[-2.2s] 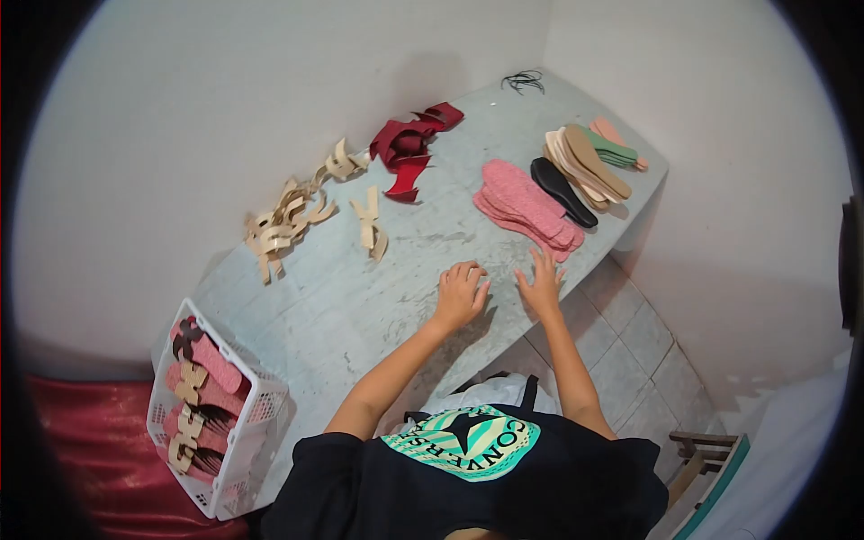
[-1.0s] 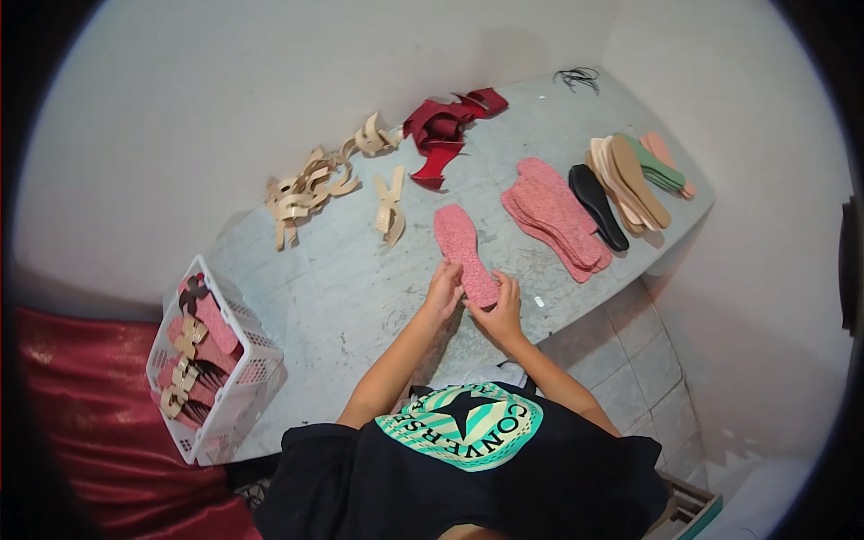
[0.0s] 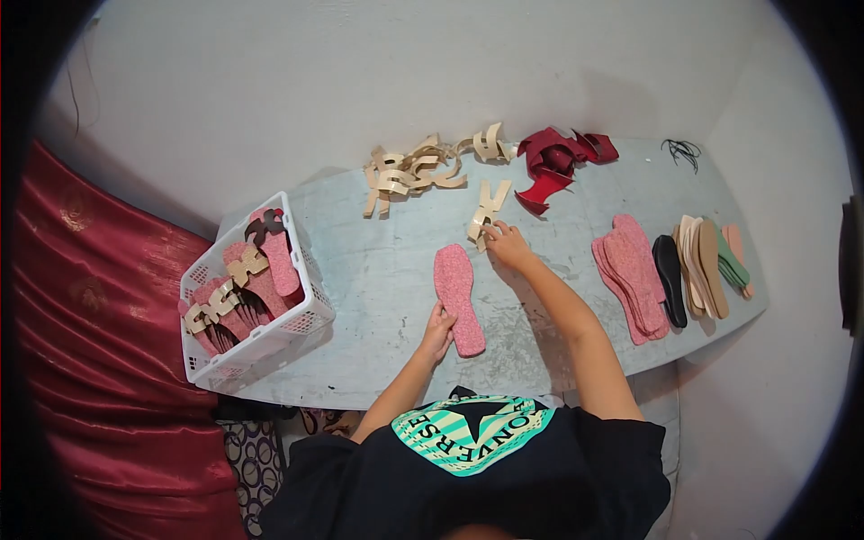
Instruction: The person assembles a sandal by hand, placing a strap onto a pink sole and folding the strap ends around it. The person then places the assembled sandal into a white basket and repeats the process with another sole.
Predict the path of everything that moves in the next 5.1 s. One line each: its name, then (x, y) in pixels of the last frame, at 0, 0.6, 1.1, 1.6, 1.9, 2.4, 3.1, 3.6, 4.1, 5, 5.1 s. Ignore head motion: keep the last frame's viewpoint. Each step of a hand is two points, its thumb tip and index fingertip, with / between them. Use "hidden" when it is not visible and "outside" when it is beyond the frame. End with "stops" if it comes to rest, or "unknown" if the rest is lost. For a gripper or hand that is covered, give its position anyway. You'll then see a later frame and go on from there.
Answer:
pink speckled sole: (459, 298) (464, 301) (500, 318) (497, 313) (496, 318) (496, 319) (493, 322) (494, 322) (492, 321) (460, 324) (460, 325)
beige H-shaped strap: (486, 215) (498, 229) (523, 280) (502, 282) (505, 293) (514, 285) (497, 290) (498, 289) (494, 287) (485, 311) (485, 312)
left hand: (456, 312)/(449, 294) (460, 315)/(454, 295) (494, 319)/(494, 295) (485, 322)/(488, 299) (485, 321)/(488, 302) (481, 321)/(488, 303) (479, 310)/(491, 300) (491, 298)/(494, 287) (487, 295)/(488, 284) (488, 328)/(485, 324) (488, 329)/(485, 324)
right hand: (494, 249)/(488, 242) (514, 245)/(500, 247) (486, 280)/(469, 274) (562, 268)/(559, 257) (554, 290)/(550, 287) (565, 276)/(565, 278) (550, 276)/(548, 276) (550, 274)/(549, 274) (550, 275)/(547, 274) (546, 346)/(544, 333) (538, 340)/(534, 327)

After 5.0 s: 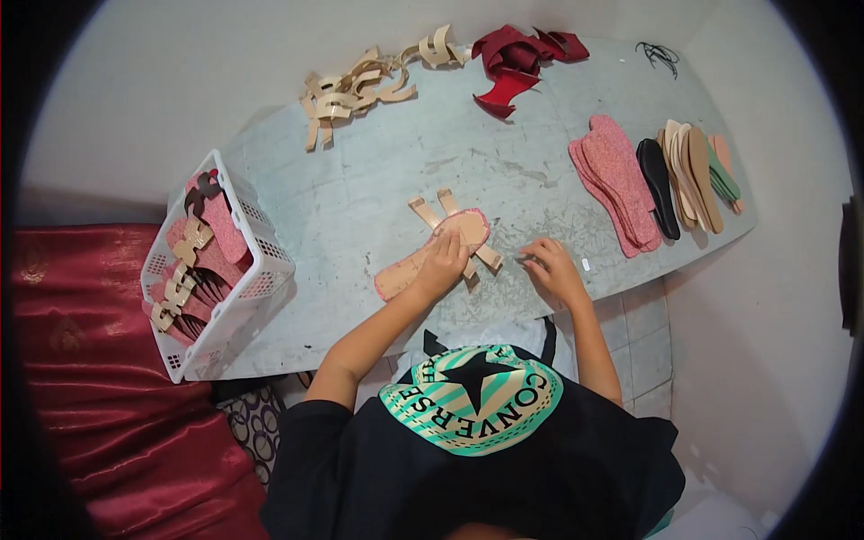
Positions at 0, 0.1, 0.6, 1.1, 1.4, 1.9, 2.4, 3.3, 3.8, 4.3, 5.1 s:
left hand: (460, 254)/(456, 249) (459, 254)/(456, 250) (458, 255)/(455, 248) (456, 257)/(454, 248) (466, 276)/(452, 252) (460, 285)/(452, 252) (460, 281)/(451, 250) (459, 284)/(447, 257) (453, 263)/(439, 214) (438, 202)/(425, 168) (450, 202)/(443, 199)
right hand: (528, 268)/(524, 254) (518, 263)/(512, 248) (487, 259)/(482, 248) (481, 244)/(479, 236) (480, 245)/(478, 237) (464, 238)/(470, 233) (462, 233)/(474, 204) (469, 239)/(498, 200) stops

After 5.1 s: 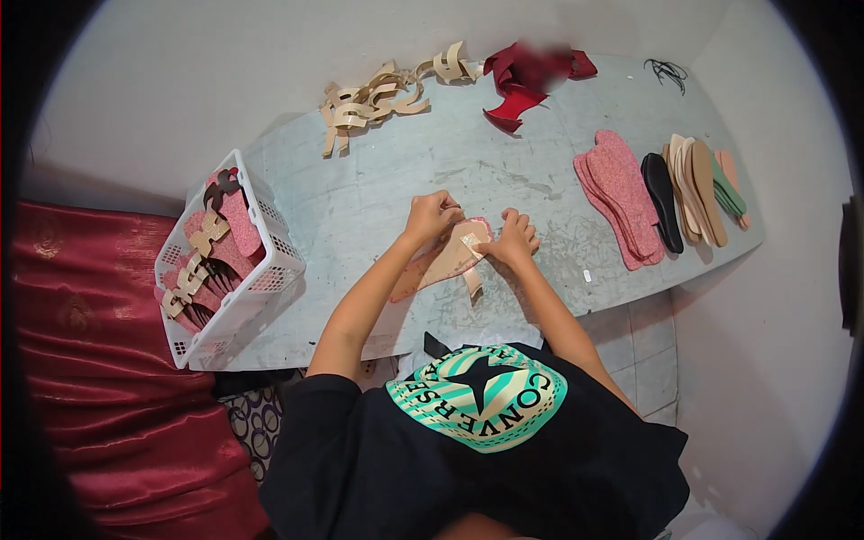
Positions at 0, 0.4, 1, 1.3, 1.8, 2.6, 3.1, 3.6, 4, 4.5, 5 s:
left hand: (459, 210)/(453, 207) (463, 220)/(460, 217) (471, 241)/(471, 231) (468, 245)/(471, 226) (465, 259)/(462, 230) (479, 304)/(475, 274) (468, 279)/(466, 272) (462, 280)/(457, 274) (457, 263)/(453, 257) (459, 255)/(455, 249) (459, 252)/(455, 247)

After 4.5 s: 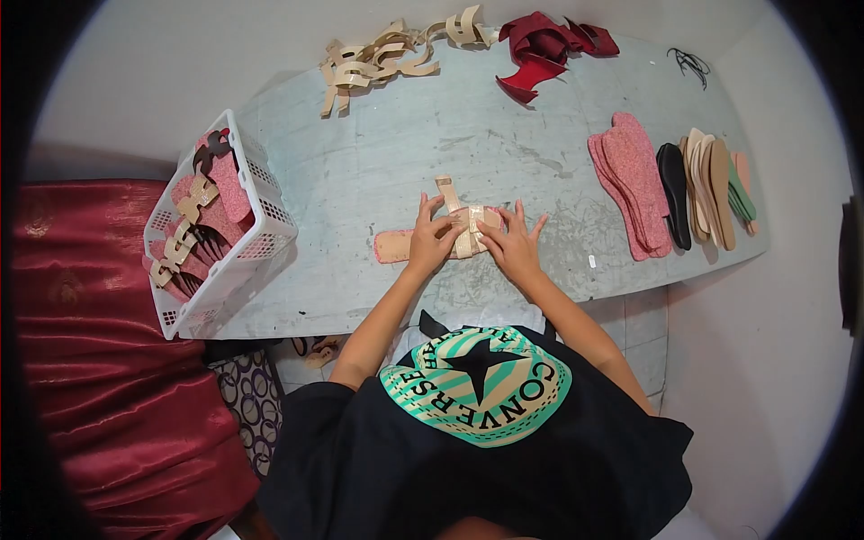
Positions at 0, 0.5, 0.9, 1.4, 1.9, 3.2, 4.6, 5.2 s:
left hand: (463, 230)/(458, 222) (463, 226)/(459, 220) (462, 224)/(451, 213) (459, 226)/(444, 207) (456, 225)/(447, 214) (449, 235)/(437, 210) (451, 227)/(445, 193) (449, 230)/(460, 219)
right hand: (483, 241)/(478, 226) (484, 241)/(479, 226) (483, 240)/(478, 225) (487, 254)/(472, 245) (488, 254)/(463, 256) (478, 257)/(461, 252) stops

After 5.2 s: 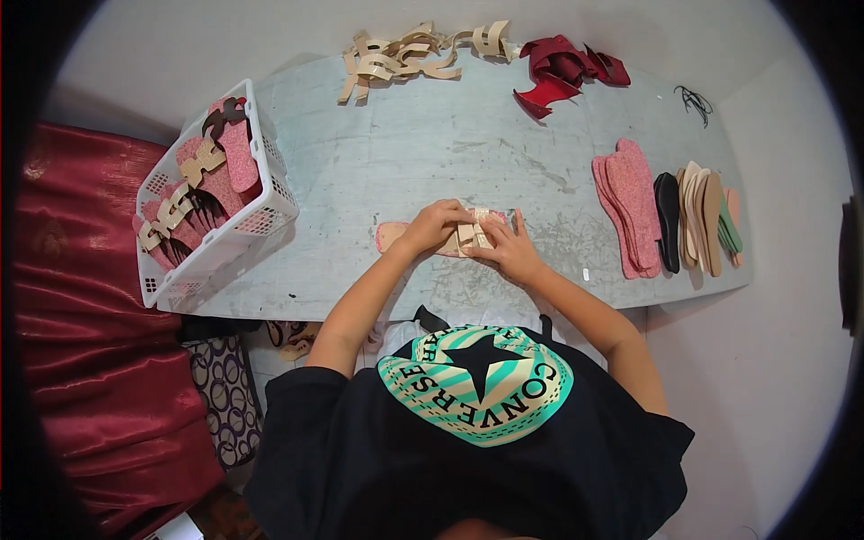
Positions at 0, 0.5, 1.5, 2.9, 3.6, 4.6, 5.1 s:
pink speckled sole: (441, 235) (442, 235) (440, 236) (375, 237) (206, 275) (114, 159) (165, 154)
beige H-shaped strap: (471, 232) (471, 230) (471, 231) (401, 222) (210, 268) (121, 143) (172, 148)
left hand: (456, 229)/(469, 220) (458, 242)/(470, 231) (456, 246)/(467, 236) (388, 236)/(385, 221) (218, 272)/(206, 251) (118, 148)/(118, 134) (167, 155)/(166, 148)
right hand: (481, 258)/(468, 251) (480, 257)/(467, 251) (479, 258)/(467, 252) (421, 229)/(412, 219) (223, 264)/(206, 258) (123, 140)/(122, 128) (179, 145)/(178, 141)

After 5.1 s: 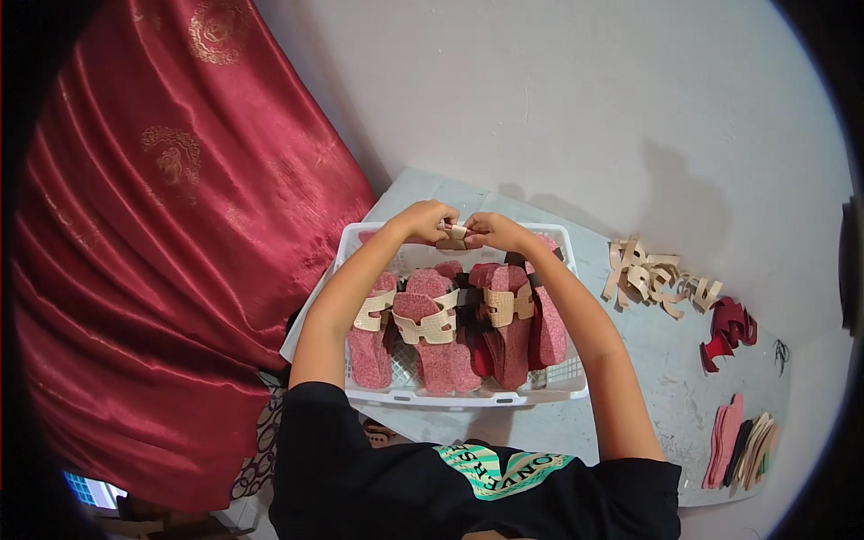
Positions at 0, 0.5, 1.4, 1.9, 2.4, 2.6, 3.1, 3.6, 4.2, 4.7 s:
pink speckled sole: (440, 232) (438, 250) (454, 249) (460, 258) (461, 257) (460, 257) (454, 258) hidden hidden hidden
beige H-shaped strap: (455, 235) (466, 248) (482, 245) (485, 251) (485, 252) (486, 253) (484, 253) hidden hidden hidden
left hand: (445, 238)/(447, 228) (458, 249)/(464, 241) (473, 247)/(475, 238) (479, 256)/(478, 245) (477, 260)/(479, 247) (479, 266)/(481, 247) (470, 259)/(479, 239) (588, 290)/(588, 277) (676, 454)/(678, 448) (699, 470)/(697, 467)
right hand: (469, 242)/(464, 232) (487, 232)/(481, 223) (516, 230)/(509, 222) (525, 234)/(518, 227) (528, 232)/(521, 224) (534, 234)/(527, 226) (544, 238)/(538, 227) (614, 299)/(609, 282) (690, 454)/(690, 445) (704, 489)/(702, 487)

